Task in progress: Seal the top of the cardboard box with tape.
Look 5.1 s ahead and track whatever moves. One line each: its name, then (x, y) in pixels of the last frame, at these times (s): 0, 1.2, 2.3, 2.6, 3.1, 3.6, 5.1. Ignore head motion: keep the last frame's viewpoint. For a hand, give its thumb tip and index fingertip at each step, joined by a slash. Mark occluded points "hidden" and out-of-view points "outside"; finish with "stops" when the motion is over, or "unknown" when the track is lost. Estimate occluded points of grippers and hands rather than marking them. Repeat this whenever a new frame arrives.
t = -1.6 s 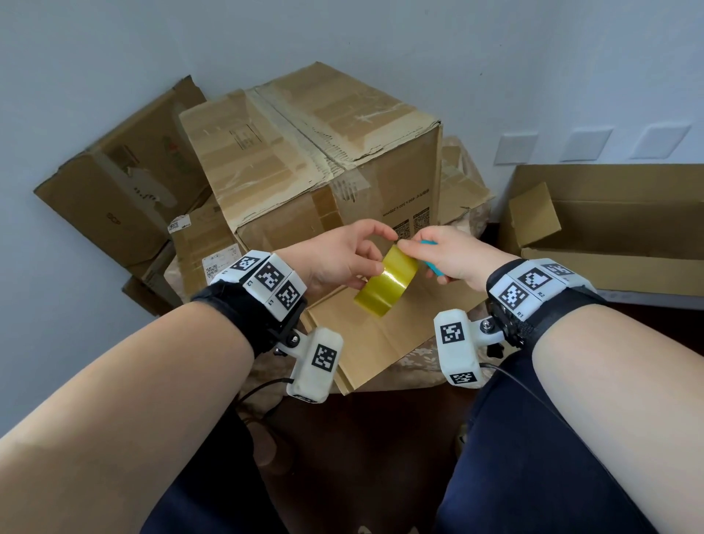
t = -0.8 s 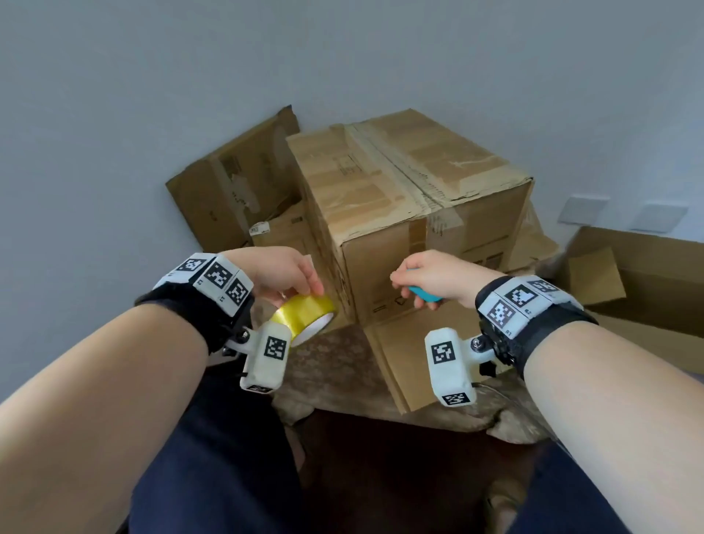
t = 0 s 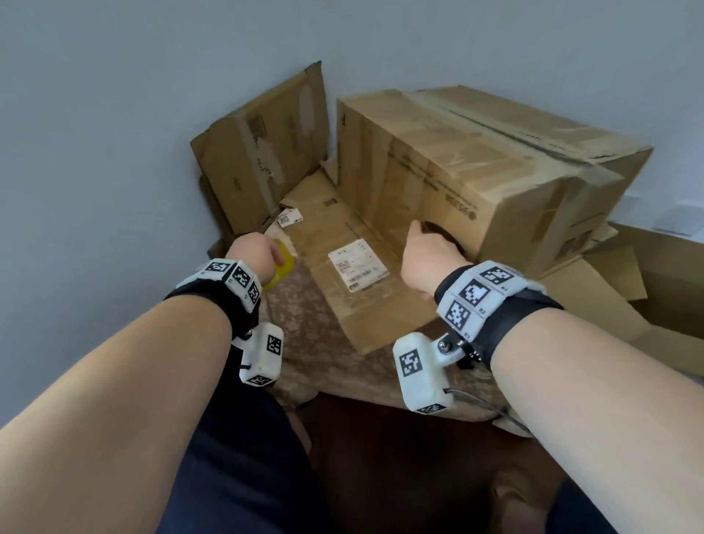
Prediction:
yellow tape roll: (282, 264) (397, 169) (308, 215) (288, 218) hidden hidden (332, 229)
small blue cutter: hidden (635, 231) hidden hidden (605, 252) (664, 276) (631, 309)
SF Express cardboard box: (479, 187) (495, 200) (513, 204) (511, 203) (516, 201) (542, 191) (526, 209)
left hand: (271, 267)/(272, 259) (473, 176)/(411, 196) (332, 239)/(321, 241) (316, 258)/(314, 269) (456, 149)/(453, 129) (570, 262)/(622, 197) (621, 237)/(597, 188)
right hand: (421, 262)/(417, 218) (603, 197)/(612, 205) (621, 203)/(617, 209) (617, 204)/(614, 213) (624, 202)/(612, 213) (645, 231)/(638, 243) (617, 274)/(601, 274)

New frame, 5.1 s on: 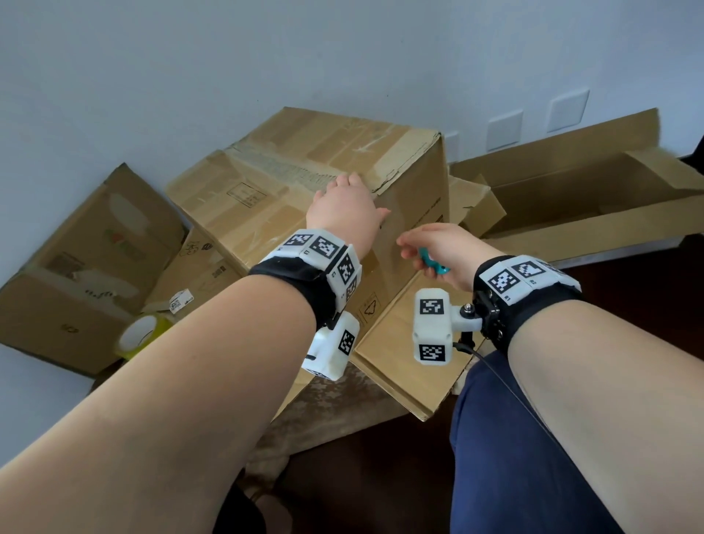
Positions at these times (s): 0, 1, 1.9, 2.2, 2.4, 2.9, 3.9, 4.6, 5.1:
small blue cutter: (432, 261) (439, 272) (443, 275) (444, 276) (451, 269) (452, 263) (441, 262) (390, 205) (329, 234)
SF Express cardboard box: (324, 215) (323, 210) (317, 207) (318, 205) (318, 206) (315, 207) (309, 211) (291, 231) (295, 232)
left hand: (384, 209)/(349, 176) (370, 220)/(355, 170) (378, 212)/(356, 171) (379, 223)/(359, 179) (376, 230)/(360, 176) (385, 198)/(359, 173) (367, 207)/(348, 169) (246, 279)/(260, 291) (262, 365)/(258, 371)
right hand: (403, 240)/(399, 243) (408, 249)/(406, 253) (418, 256)/(413, 258) (410, 261)/(415, 269) (423, 250)/(423, 253) (432, 241)/(427, 244) (414, 238)/(414, 244) (362, 206)/(370, 218) (277, 265)/(297, 222)

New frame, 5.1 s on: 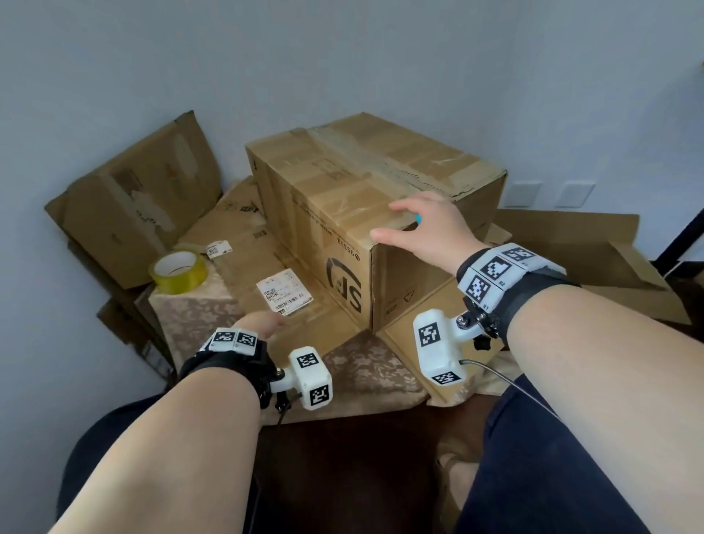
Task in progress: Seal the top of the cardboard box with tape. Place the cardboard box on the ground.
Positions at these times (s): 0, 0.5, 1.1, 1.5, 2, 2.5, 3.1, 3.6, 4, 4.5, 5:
small blue cutter: (418, 219) (424, 218) hidden hidden hidden (493, 197) hidden hidden hidden hidden hidden
SF Express cardboard box: (368, 215) (376, 211) (390, 172) (471, 90) outside outside (442, 137) (427, 181) (405, 237) (402, 248) (406, 227)
left hand: (289, 323)/(276, 330) (306, 239)/(327, 258) (316, 235)/(316, 203) (354, 115)/(371, 41) outside outside (356, 112)/(430, 85) (377, 156)/(376, 90) (346, 274)/(336, 243) (343, 299)/(335, 269) (335, 279)/(319, 270)
right hand: (374, 231)/(388, 204) (376, 222)/(395, 193) (467, 163)/(471, 155) (574, 132)/(572, 130) (637, 75)/(621, 99) (459, 142)/(463, 157) (492, 177)/(493, 191) (474, 154)/(506, 91) (434, 259)/(442, 228) (412, 310)/(404, 274) (420, 284)/(416, 271)

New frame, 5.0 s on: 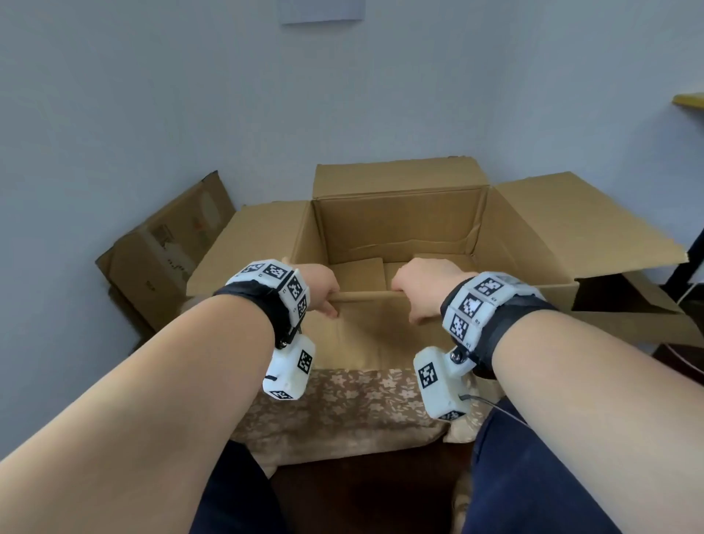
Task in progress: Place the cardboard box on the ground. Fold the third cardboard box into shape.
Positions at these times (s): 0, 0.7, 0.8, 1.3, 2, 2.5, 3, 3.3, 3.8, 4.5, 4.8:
SF Express cardboard box: (401, 264) (631, 271) (663, 277) (702, 319) (674, 336) (620, 330) (506, 320) stops
left hand: (340, 313)/(326, 306) (526, 275)/(517, 265) (554, 291)/(545, 276) (597, 358)/(573, 351) (583, 385)/(561, 374) (544, 375)/(541, 373) (550, 348)/(544, 352) (522, 305)/(519, 315) (319, 256)/(324, 259) (286, 288)/(279, 288) (275, 280)/(266, 279)
right hand: (416, 315)/(412, 303) (589, 329)/(594, 315) (618, 341)/(621, 327) (682, 389)/(653, 369) (661, 399)/(643, 394) (612, 398)/(599, 393) (612, 399)/(610, 399) (586, 337)/(588, 342) (421, 270)/(419, 260) (371, 270)/(370, 266) (381, 251)/(376, 253)

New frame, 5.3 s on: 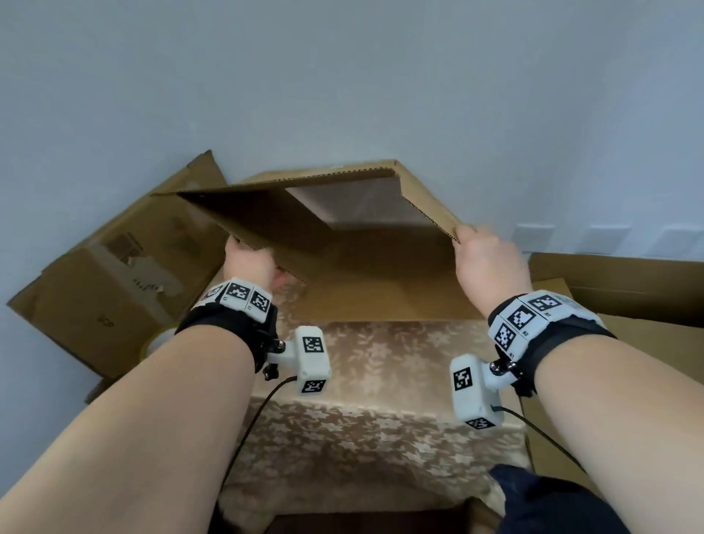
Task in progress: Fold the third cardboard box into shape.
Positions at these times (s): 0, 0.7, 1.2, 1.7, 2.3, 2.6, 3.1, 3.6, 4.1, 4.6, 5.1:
cardboard box with Chinese print: (341, 237) (370, 181) (366, 175) (387, 197) (396, 179) (395, 192) (395, 197) (420, 248) (467, 277) (401, 306) (401, 300)
left hand: (266, 250)/(245, 232) (191, 206)/(194, 133) (329, 269)/(319, 217) (314, 372)/(332, 279) (338, 325)/(338, 225) (336, 276)/(333, 240) (342, 242)/(338, 230) (379, 277)/(371, 257) (447, 324)/(444, 302) (348, 333)/(346, 314) (335, 399)/(364, 289)
right hand: (464, 240)/(459, 239) (553, 163)/(553, 188) (478, 166)/(538, 163) (438, 199)/(481, 231) (427, 331)/(425, 231) (441, 279)/(450, 245) (461, 243)/(473, 220) (508, 280)/(525, 251) (577, 302)/(586, 282) (449, 327)/(455, 316) (448, 322)/(439, 296)

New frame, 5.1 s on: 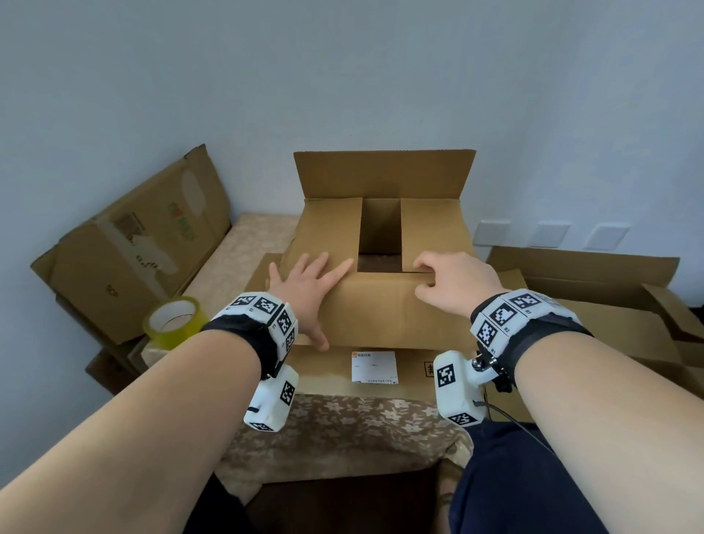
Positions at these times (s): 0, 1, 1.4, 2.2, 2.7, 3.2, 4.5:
cardboard box with Chinese print: (380, 281) (382, 288) (385, 277) (385, 279) (384, 307) stops
left hand: (326, 349)/(350, 258) (318, 239)/(329, 239) (329, 238)/(335, 174) (362, 293)/(346, 240) (341, 306)/(337, 254) (370, 207)/(370, 161) (366, 203)/(357, 167)
right hand: (418, 282)/(412, 264) (407, 238)/(437, 255) (423, 239)/(435, 180) (403, 259)/(437, 244) (408, 284)/(452, 277) (413, 290)/(455, 277) (417, 275)/(451, 263)

